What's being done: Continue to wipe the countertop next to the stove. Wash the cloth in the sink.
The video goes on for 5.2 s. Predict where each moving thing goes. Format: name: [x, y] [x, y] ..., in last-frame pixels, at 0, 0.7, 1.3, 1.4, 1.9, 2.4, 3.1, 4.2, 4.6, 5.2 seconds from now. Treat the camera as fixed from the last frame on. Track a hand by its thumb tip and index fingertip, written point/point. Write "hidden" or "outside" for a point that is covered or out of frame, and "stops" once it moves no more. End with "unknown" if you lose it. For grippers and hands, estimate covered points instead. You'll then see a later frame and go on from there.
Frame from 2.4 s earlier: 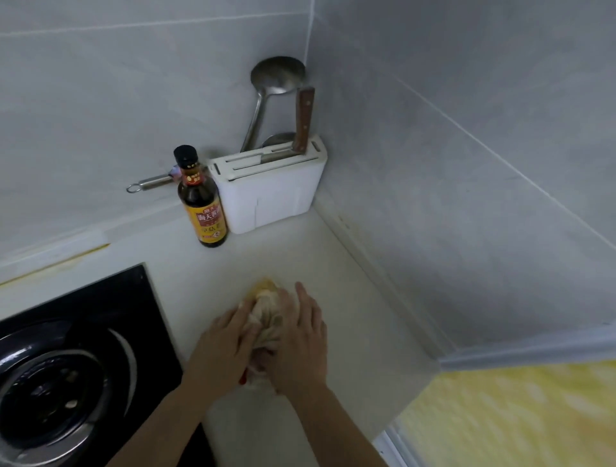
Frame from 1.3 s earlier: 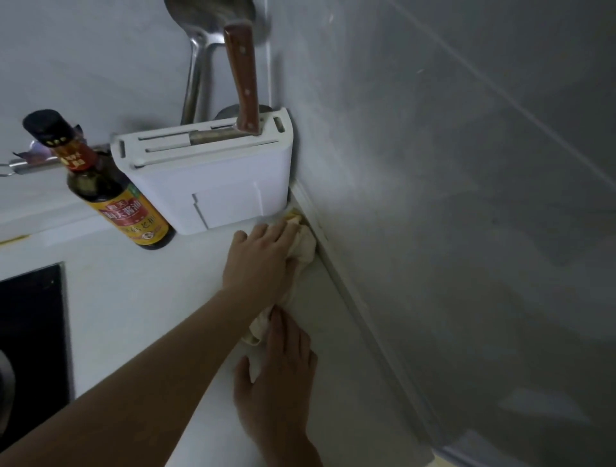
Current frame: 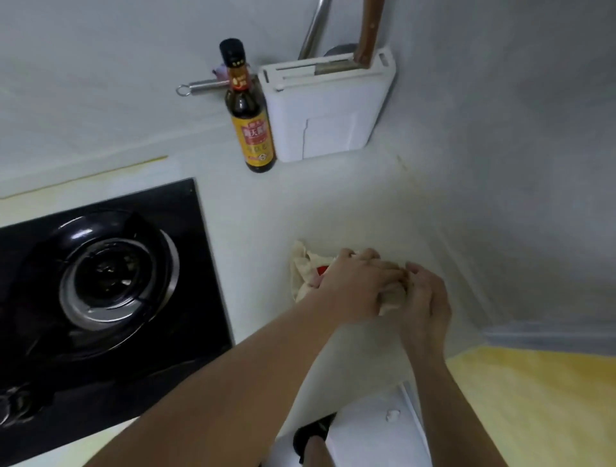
cream cleaning cloth with red print: [332, 279] [224, 371] [75, 447] [80, 453] [143, 422] [190, 286] [184, 395] hidden hidden hidden
left hand: [378, 300]/[402, 280] [278, 444]/[287, 426] outside/[150, 455] outside/[144, 455] [222, 420]/[226, 392] [233, 284]/[236, 266] [252, 423]/[248, 398] unknown
right hand: [422, 274]/[407, 264] [282, 423]/[276, 411] outside outside [289, 385]/[262, 385] [332, 366]/[304, 374] [319, 372]/[293, 389] unknown

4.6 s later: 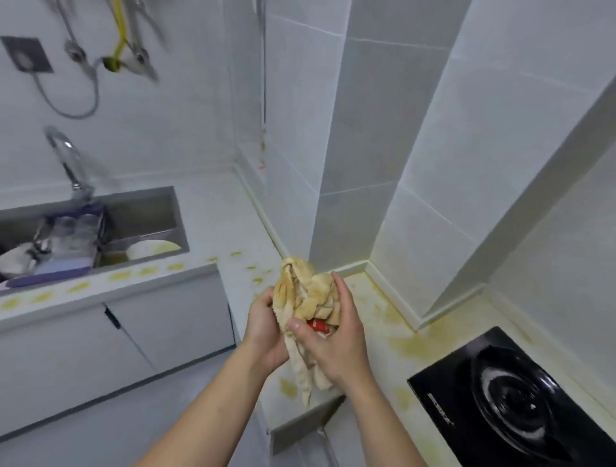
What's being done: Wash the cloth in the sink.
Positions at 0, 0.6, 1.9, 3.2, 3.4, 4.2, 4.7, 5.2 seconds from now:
cream cleaning cloth with red print: [305, 313] [126, 247] [96, 191] [88, 183] [85, 189] [97, 185] [88, 191] [97, 188]
chrome faucet lever: [83, 197] [83, 197] [75, 182] [62, 182] stops
left hand: [289, 290]/[320, 288] [112, 233]/[139, 235] [76, 183]/[83, 180] [85, 166]/[93, 173] [79, 171]/[89, 175] [86, 171]/[92, 173] [78, 182]/[87, 184] [89, 176]/[98, 180]
right hand: [289, 324]/[331, 273] [111, 246]/[135, 210] [88, 195]/[97, 187] [90, 167]/[100, 175] [89, 167]/[90, 180] [112, 178]/[116, 189] [94, 171]/[90, 181] [103, 175]/[104, 180]

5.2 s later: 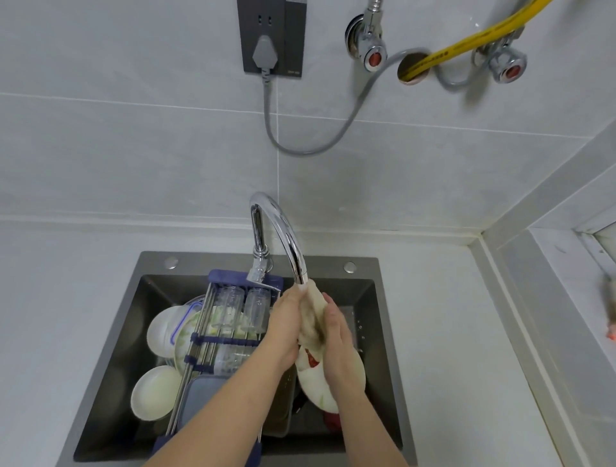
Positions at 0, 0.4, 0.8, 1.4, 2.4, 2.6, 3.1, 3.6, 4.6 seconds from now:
cream cleaning cloth with red print: [312, 320] [301, 334] [296, 317] [309, 311] [307, 310] [302, 316] [308, 322] [291, 332] [300, 325]
right hand: [331, 305]/[322, 294] [316, 297]/[307, 313] [316, 286]/[304, 299] [304, 326]/[311, 312] [301, 337]/[309, 327] [297, 336]/[302, 315] [317, 287]/[312, 287] [297, 290]/[300, 306] [318, 337]/[340, 316]

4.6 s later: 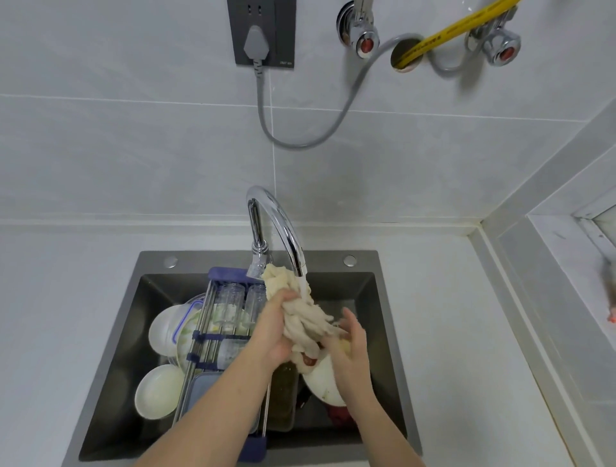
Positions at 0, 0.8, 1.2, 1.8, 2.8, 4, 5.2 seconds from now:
cream cleaning cloth with red print: [301, 318] [303, 323] [303, 320] [294, 325] [304, 332] [325, 337] [334, 316]
left hand: [301, 293]/[311, 301] [287, 285]/[314, 300] [294, 277]/[311, 295] [283, 286]/[297, 302] [293, 272]/[310, 284] [291, 274]/[300, 276] [357, 335]/[344, 290]
right hand: [319, 329]/[341, 308] [316, 297]/[311, 286] [309, 287]/[309, 297] [303, 287]/[301, 297] [317, 282]/[306, 299] [343, 307]/[334, 321] [343, 305]/[339, 279]

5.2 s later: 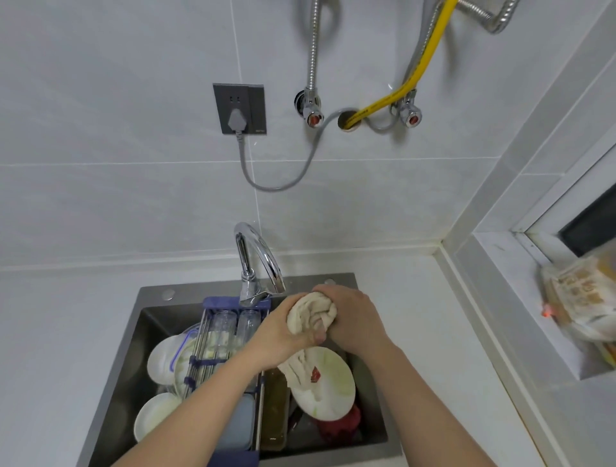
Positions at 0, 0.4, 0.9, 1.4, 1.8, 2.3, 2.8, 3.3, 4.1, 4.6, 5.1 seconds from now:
cream cleaning cloth with red print: [308, 323] [298, 315] [300, 323] [292, 331] [292, 363] [296, 352] [300, 346] [280, 367] [289, 358] [283, 344] [322, 313]
left hand: [326, 335]/[315, 301] [303, 350]/[301, 327] [301, 333]/[300, 334] [310, 329]/[307, 334] [314, 371]/[316, 356] [293, 365]/[286, 344] [299, 356]/[311, 305] [308, 371]/[305, 355] [286, 371]/[289, 346] [286, 310]/[286, 325] [325, 318]/[326, 308]
right hand: [315, 313]/[311, 292] [324, 300]/[317, 290] [325, 321]/[338, 296] [303, 363]/[310, 318] [301, 365]/[307, 305] [294, 359]/[299, 331] [303, 366]/[305, 335] [298, 353]/[299, 302] [296, 384]/[298, 363] [293, 369]/[320, 327] [341, 321]/[330, 315]

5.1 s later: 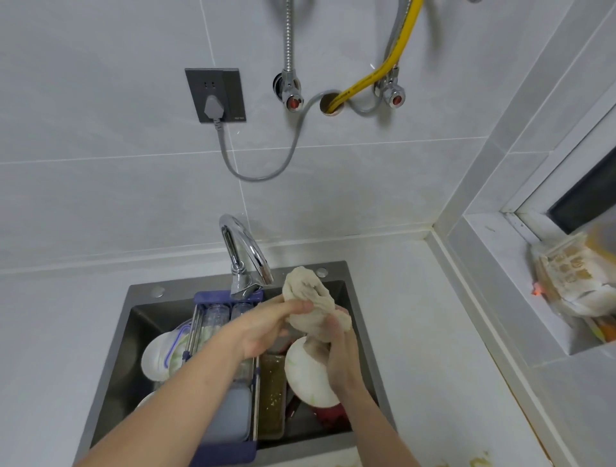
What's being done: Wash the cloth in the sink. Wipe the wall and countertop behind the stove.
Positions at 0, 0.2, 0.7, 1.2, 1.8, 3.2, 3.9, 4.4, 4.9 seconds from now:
cream cleaning cloth with red print: [311, 303] [304, 309] [304, 296] [317, 306] [309, 296] [316, 307] [357, 328] outside hidden
left hand: [314, 308]/[315, 298] [314, 309]/[319, 294] [316, 284]/[304, 275] [326, 287]/[323, 293] [320, 288]/[319, 290] [326, 305]/[329, 299] [377, 325]/[369, 310] outside unknown
right hand: [330, 311]/[320, 305] [327, 285]/[293, 305] [318, 338]/[338, 318] [331, 336]/[343, 299] [309, 316]/[329, 259] [298, 346]/[291, 332] [336, 358]/[356, 338] outside unknown

